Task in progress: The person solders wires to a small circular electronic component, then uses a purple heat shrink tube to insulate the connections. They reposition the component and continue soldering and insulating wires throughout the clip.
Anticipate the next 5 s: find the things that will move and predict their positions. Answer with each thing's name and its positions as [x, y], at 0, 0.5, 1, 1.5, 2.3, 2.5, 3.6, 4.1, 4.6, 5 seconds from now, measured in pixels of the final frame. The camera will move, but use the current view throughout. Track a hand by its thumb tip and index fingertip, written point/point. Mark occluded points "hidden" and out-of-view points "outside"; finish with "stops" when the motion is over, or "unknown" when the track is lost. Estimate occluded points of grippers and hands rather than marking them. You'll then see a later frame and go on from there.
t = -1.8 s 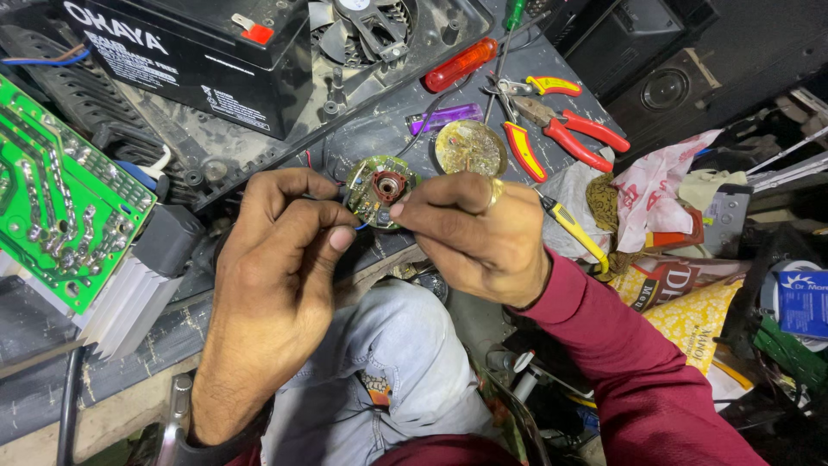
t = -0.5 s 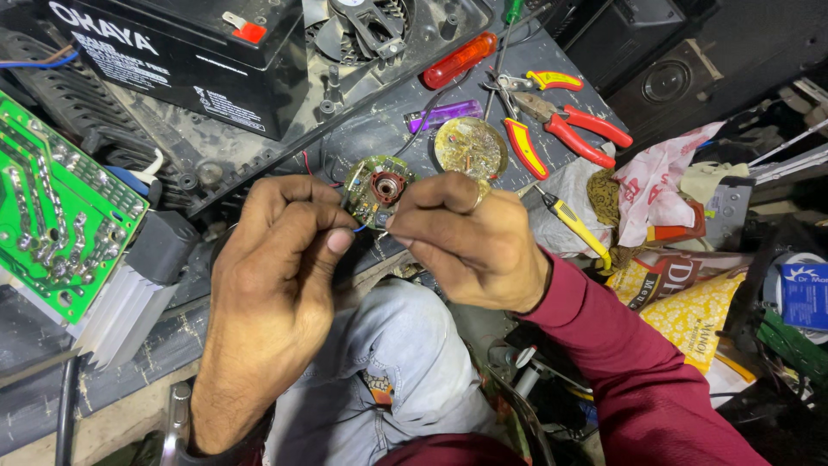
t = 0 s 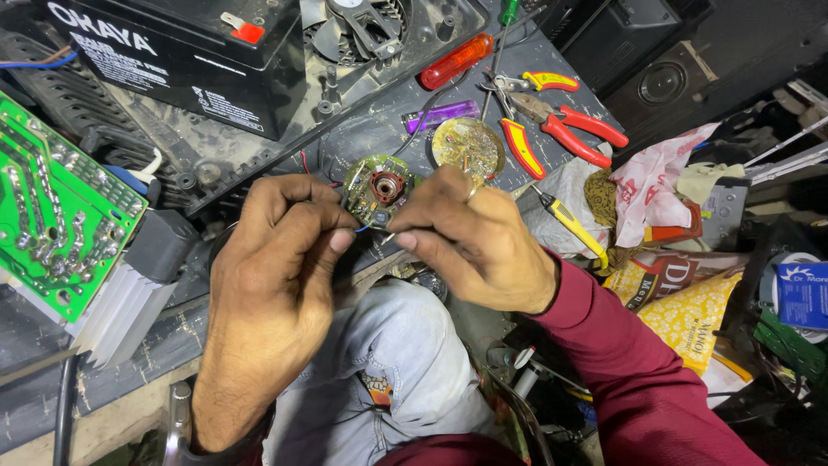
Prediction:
right hand: [403, 237]/[398, 222] [392, 219]/[389, 202] [413, 233]/[396, 223] [402, 240]/[389, 199] [410, 232]/[400, 191] [406, 217]/[397, 197] [383, 218]/[382, 191] [386, 232]/[381, 171] [383, 238]/[389, 160] [390, 239]/[395, 157]

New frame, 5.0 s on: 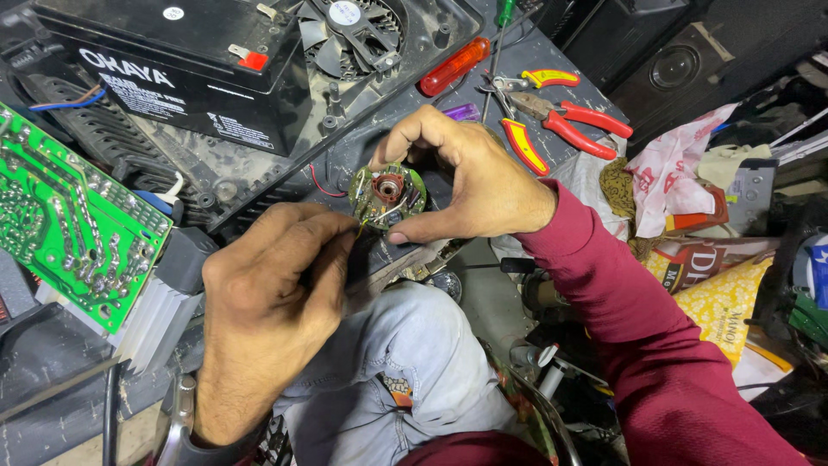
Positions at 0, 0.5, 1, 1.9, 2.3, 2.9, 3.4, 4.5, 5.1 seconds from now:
yellow soldering iron: [553, 202] [553, 202] [553, 202] [553, 202] [553, 202] [553, 202] [553, 202] [697, 150] [637, 136]
black cable with thin coloured wires: [361, 227] [365, 229] [363, 234] [370, 232] [371, 227] [375, 232] [377, 231] [386, 238] [390, 240]
left hand: [341, 243]/[342, 219] [359, 248]/[350, 231] [357, 239]/[343, 228] [366, 235]/[354, 235] [365, 229]/[350, 231] [372, 236]/[357, 234] [375, 237]/[361, 238] [382, 248]/[371, 247] [392, 242]/[381, 242]
right hand: [394, 240]/[393, 161] [393, 241]/[389, 154] [393, 248]/[381, 162] [401, 247]/[389, 144] [403, 243]/[399, 151] [453, 249]/[501, 175] [632, 218]/[585, 222] [681, 130]/[674, 153] [610, 124]/[611, 147]

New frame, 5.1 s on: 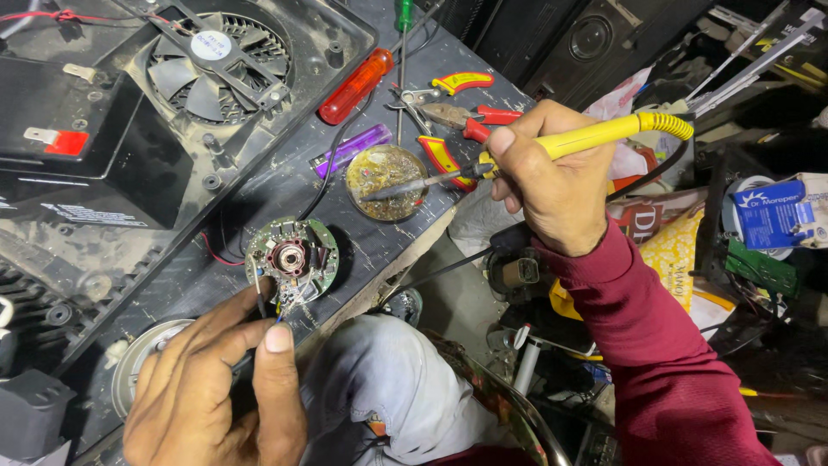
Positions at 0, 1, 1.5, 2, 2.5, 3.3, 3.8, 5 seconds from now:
yellow soldering iron: [524, 155] [539, 154] [543, 148] [527, 163] [469, 216] [395, 277] [389, 280] [365, 298]
black cable with thin coloured wires: [277, 321] [280, 321] [280, 320] [271, 327] [262, 320] stops
left hand: [279, 323]/[266, 326] [281, 321]/[266, 329] [280, 318]/[266, 329] [269, 327]/[254, 334] [255, 333]/[246, 330] stops
right hand: [503, 134]/[511, 157] [524, 128]/[526, 152] [543, 113]/[547, 143] [566, 106]/[567, 149] [573, 119]/[557, 177] [520, 156]/[507, 198] [509, 169]/[495, 201] [500, 183]/[486, 203]

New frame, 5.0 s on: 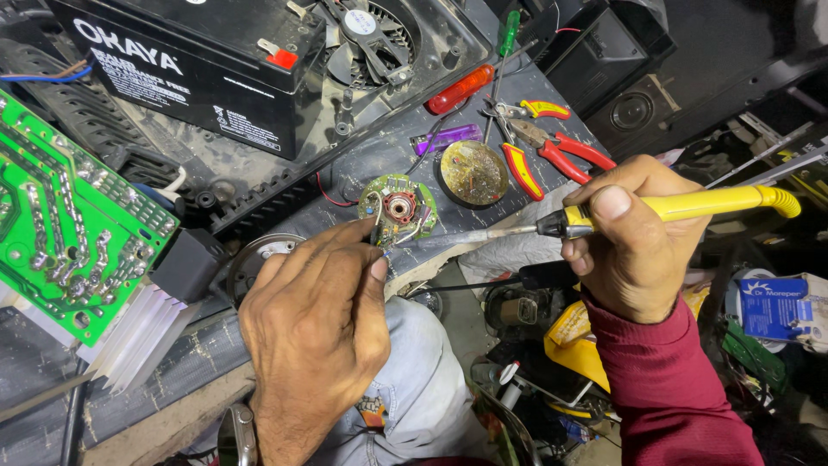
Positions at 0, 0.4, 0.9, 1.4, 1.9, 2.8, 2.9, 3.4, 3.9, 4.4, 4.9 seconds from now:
yellow soldering iron: [595, 217] [597, 220] [595, 222] [596, 222] [604, 221] [699, 244] [695, 250] [644, 264] [633, 260] [567, 226] [562, 236]
black cable with thin coloured wires: [383, 254] [383, 254] [383, 254] [383, 254] [383, 255] [386, 257] [387, 256] [391, 258] [377, 263] [388, 266] [394, 269]
left hand: [375, 266]/[371, 258] [376, 266]/[370, 258] [376, 269]/[371, 258] [376, 270]/[370, 259] [375, 269]/[370, 261] [378, 264]/[370, 264] [379, 263]/[372, 262] [381, 265]/[374, 260] [378, 262]/[361, 271] [382, 278]/[368, 273] [386, 282]/[375, 273]
right hand: [618, 192]/[586, 212] [624, 196]/[590, 215] [622, 198]/[593, 217] [631, 197]/[597, 210] [643, 193]/[608, 216] [748, 233]/[707, 255] [739, 242]/[703, 260] [679, 251]/[654, 266] [661, 250]/[640, 259] [580, 219]/[562, 236] [517, 269]/[529, 260]

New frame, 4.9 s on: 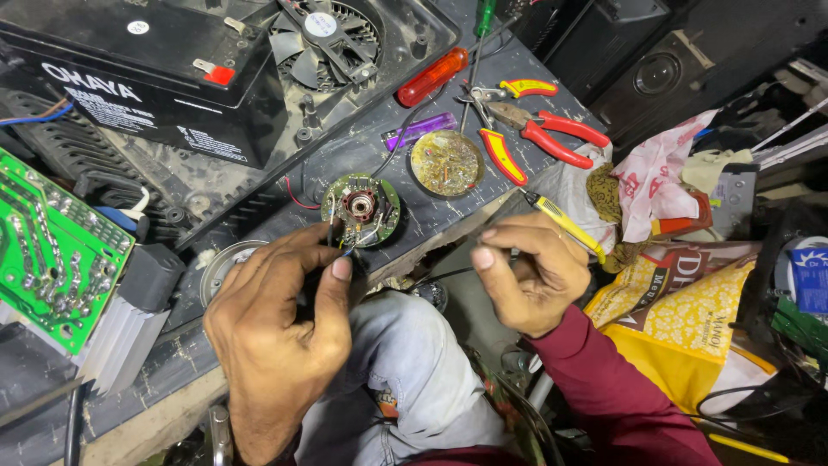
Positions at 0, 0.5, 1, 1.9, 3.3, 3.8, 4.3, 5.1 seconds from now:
round green circuit board motor component: [361, 210] [361, 210] [359, 213] [341, 208] [367, 205] stops
purple lighter: [419, 131] [419, 131] [419, 131] [419, 131] [402, 132] [439, 112] [462, 289] [386, 276]
black cable with thin coloured wires: [344, 252] [328, 246] [331, 247] [342, 238] [335, 240] [331, 248] [314, 277] [314, 277]
left hand: [337, 266]/[326, 257] [334, 261]/[324, 256] [332, 260]/[326, 258] [319, 256]/[312, 237] [330, 264]/[314, 245] [315, 271]/[300, 256] [430, 363]/[399, 316] [373, 312]/[355, 288]
right hand: [484, 246]/[494, 236] [410, 209]/[397, 189] [391, 219]/[377, 211] [359, 226]/[351, 217] [433, 108]/[425, 101] [478, 116]/[449, 81] [497, 300]/[464, 279] [389, 309]/[407, 248]

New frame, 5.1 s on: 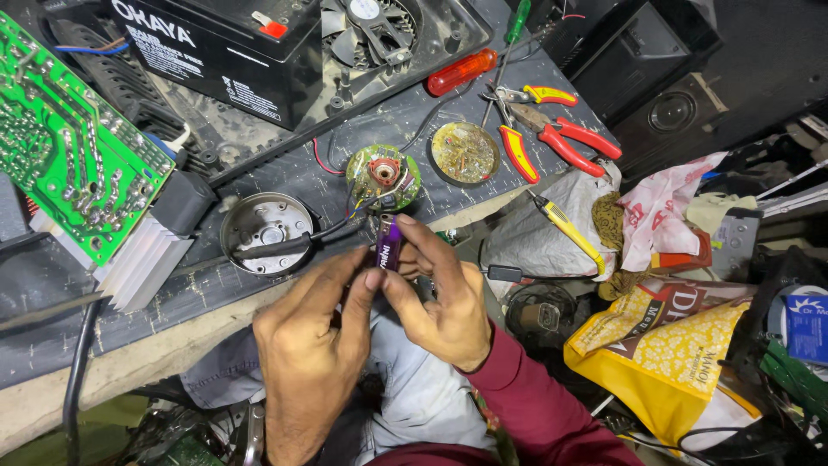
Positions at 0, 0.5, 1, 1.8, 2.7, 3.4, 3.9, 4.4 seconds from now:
purple lighter: [387, 246] [370, 235] [367, 233] [372, 235] [371, 231] stops
left hand: [371, 270]/[357, 247] [367, 276]/[356, 245] [368, 267]/[357, 232] [367, 266]/[359, 232] [387, 276]/[359, 223] stops
right hand: [385, 277]/[411, 218] [373, 263]/[386, 214] [374, 262]/[388, 215] [375, 265]/[403, 209] [376, 269]/[393, 212] [379, 269]/[400, 220] [383, 271]/[404, 212] [376, 271]/[402, 214]

